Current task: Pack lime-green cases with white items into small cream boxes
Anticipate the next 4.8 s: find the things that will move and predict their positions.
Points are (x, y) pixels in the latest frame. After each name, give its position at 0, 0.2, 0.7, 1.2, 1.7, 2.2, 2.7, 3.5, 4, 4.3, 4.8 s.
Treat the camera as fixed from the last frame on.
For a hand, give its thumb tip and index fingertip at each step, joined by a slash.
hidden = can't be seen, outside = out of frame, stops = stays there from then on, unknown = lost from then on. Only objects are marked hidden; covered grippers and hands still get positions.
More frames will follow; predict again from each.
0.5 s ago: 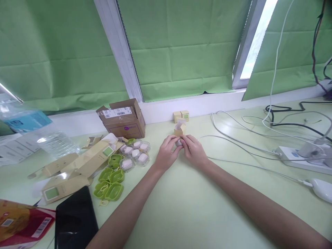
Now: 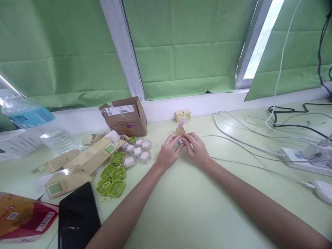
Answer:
lime-green case lid: hidden (182, 137) (185, 135) (185, 135) (180, 138) (174, 137) (175, 137) (177, 137) (177, 137) (178, 138) (176, 136)
clear case with white item: (181, 141) (178, 141) (174, 137) (177, 141) hidden hidden hidden hidden hidden hidden hidden
left hand: (183, 144)/(185, 138) (181, 143)/(182, 136) (177, 137)/(176, 133) (180, 141)/(181, 136) (184, 142)/(180, 133) (181, 139)/(174, 136) (182, 140)/(175, 137) (184, 142)/(177, 136) (183, 141)/(177, 136) (185, 142)/(178, 137) (182, 139)/(169, 136)
right hand: (185, 140)/(180, 135) (183, 142)/(179, 134) (185, 138)/(182, 131) (184, 138)/(182, 132) (186, 138)/(185, 130) (183, 142)/(179, 137) (185, 141)/(180, 142) (185, 142)/(179, 142) (185, 143)/(179, 144) (185, 142)/(178, 143) (184, 140)/(179, 136)

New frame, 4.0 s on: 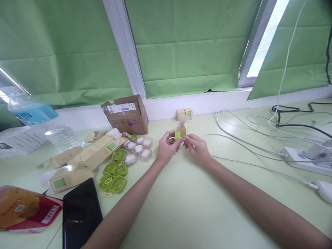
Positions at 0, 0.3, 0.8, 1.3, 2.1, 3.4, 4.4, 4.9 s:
lime-green case lid: (177, 136) (178, 137) (177, 134) (178, 134) (178, 135) (184, 138) (143, 178) (133, 178)
small yellow loop: hidden hidden hidden hidden hidden (172, 154) (149, 175) (135, 188)
left hand: (184, 139)/(178, 134) (186, 140)/(179, 135) (183, 137)/(170, 134) (185, 139)/(173, 134) (182, 138)/(175, 134) (170, 129)/(175, 140) (148, 154)/(144, 163) (167, 169)/(171, 158)
right hand: (186, 141)/(180, 142) (186, 141)/(179, 141) (185, 138)/(180, 135) (184, 140)/(180, 140) (182, 143)/(180, 149) (182, 145)/(181, 135) (159, 181)/(151, 173) (171, 152)/(169, 156)

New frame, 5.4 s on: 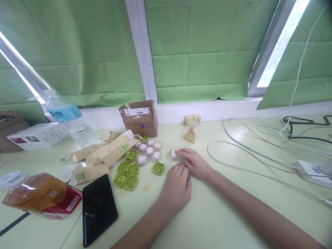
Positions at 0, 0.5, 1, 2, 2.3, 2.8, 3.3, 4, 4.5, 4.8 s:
clear case with white item: (174, 154) (161, 157) stops
small cream box: (191, 136) (191, 136) (191, 135) (193, 156) (193, 156) (185, 157) (192, 170) (193, 170) (192, 174) (190, 174)
left hand: (187, 179)/(191, 178) (178, 168)/(181, 170) (182, 172)/(186, 172) (190, 172)/(184, 161) (189, 172)/(184, 160) (187, 168)/(178, 152) (192, 167)/(190, 166) (190, 175)/(186, 156) (185, 178)/(188, 162) (183, 178)/(188, 164)
right hand: (184, 159)/(174, 153) (190, 152)/(184, 145) (187, 139)/(198, 126) (195, 154)/(191, 148) (196, 154)/(190, 150) (194, 159)/(205, 140) (191, 173)/(183, 156) (194, 175)/(187, 156) (192, 177)/(183, 162) (191, 178)/(182, 164)

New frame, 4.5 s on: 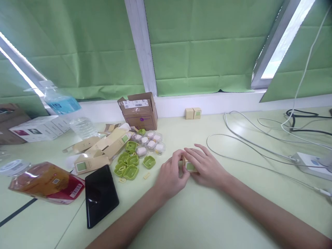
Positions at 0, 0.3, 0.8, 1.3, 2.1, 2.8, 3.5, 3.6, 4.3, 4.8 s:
small cream box: (189, 165) (188, 164) (191, 165) (192, 160) (194, 159) (191, 160) (192, 157) (191, 157) (196, 152) (193, 152)
left hand: (183, 169)/(186, 154) (181, 169)/(186, 155) (180, 167)/(183, 163) (173, 148)/(176, 147) (187, 168)/(190, 168) (183, 161)/(186, 156) (183, 163)/(185, 150) (184, 164)/(185, 150) (195, 166)/(188, 151) (194, 164)/(188, 155)
right hand: (190, 168)/(181, 153) (188, 169)/(180, 156) (192, 169)/(183, 155) (192, 169)/(186, 150) (193, 164)/(188, 151) (191, 164)/(186, 151) (189, 166)/(187, 148) (189, 165)/(188, 149) (196, 151)/(194, 152) (195, 149)/(190, 150)

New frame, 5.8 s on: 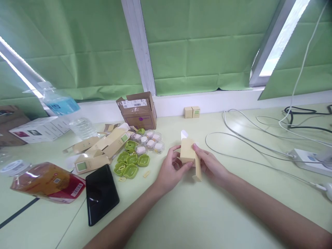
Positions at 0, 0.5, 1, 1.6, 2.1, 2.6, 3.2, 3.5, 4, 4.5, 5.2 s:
small cream box: (189, 151) (189, 153) (188, 154) (186, 155) (183, 173) (181, 165) (113, 135) (113, 139) stops
small cream box: (188, 112) (188, 112) (188, 112) (188, 112) (188, 112) (188, 112) (188, 112) (188, 112) (185, 112) (188, 148) (181, 154)
small cream box: (196, 112) (196, 112) (196, 112) (196, 112) (196, 112) (196, 112) (196, 112) (196, 112) (197, 123) (199, 140) (195, 145)
left hand: (193, 163)/(183, 147) (194, 168)/(184, 147) (194, 164)/(189, 153) (188, 161)/(184, 152) (181, 163)/(189, 159) (176, 158)/(182, 156) (134, 138)/(125, 126) (190, 170)/(200, 162) (176, 155)/(180, 151) (186, 160)/(182, 142) (181, 154)/(176, 144)
right hand: (194, 144)/(185, 153) (193, 147)/(189, 150) (187, 156)/(189, 151) (190, 156)/(188, 153) (195, 164)/(183, 163) (195, 163)/(186, 154) (196, 152)/(189, 146) (192, 128)/(193, 122) (184, 113)/(189, 109) (189, 155)/(191, 143) (195, 152)/(198, 132)

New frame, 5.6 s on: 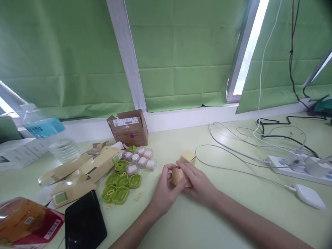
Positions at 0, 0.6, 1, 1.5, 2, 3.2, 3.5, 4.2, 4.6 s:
small cream box: (179, 177) (186, 179) (188, 181) (186, 181) (189, 175) (188, 180) (188, 171) (190, 162) (190, 162)
lime-green case with white item: hidden hidden hidden hidden hidden hidden (176, 172) (178, 177) (166, 166)
left hand: (184, 179)/(178, 169) (182, 181)/(180, 173) (181, 183)/(182, 176) (179, 187)/(181, 179) (169, 171)/(174, 169) (180, 180)/(181, 184) (172, 169)/(172, 172) (174, 171)/(172, 173) (164, 165)/(160, 166)
right hand: (179, 185)/(175, 165) (179, 189)/(177, 171) (181, 189)/(178, 171) (180, 188)/(178, 173) (183, 184)/(183, 168) (181, 188)/(179, 171) (182, 178)/(181, 162) (180, 187)/(176, 167) (175, 191)/(173, 167)

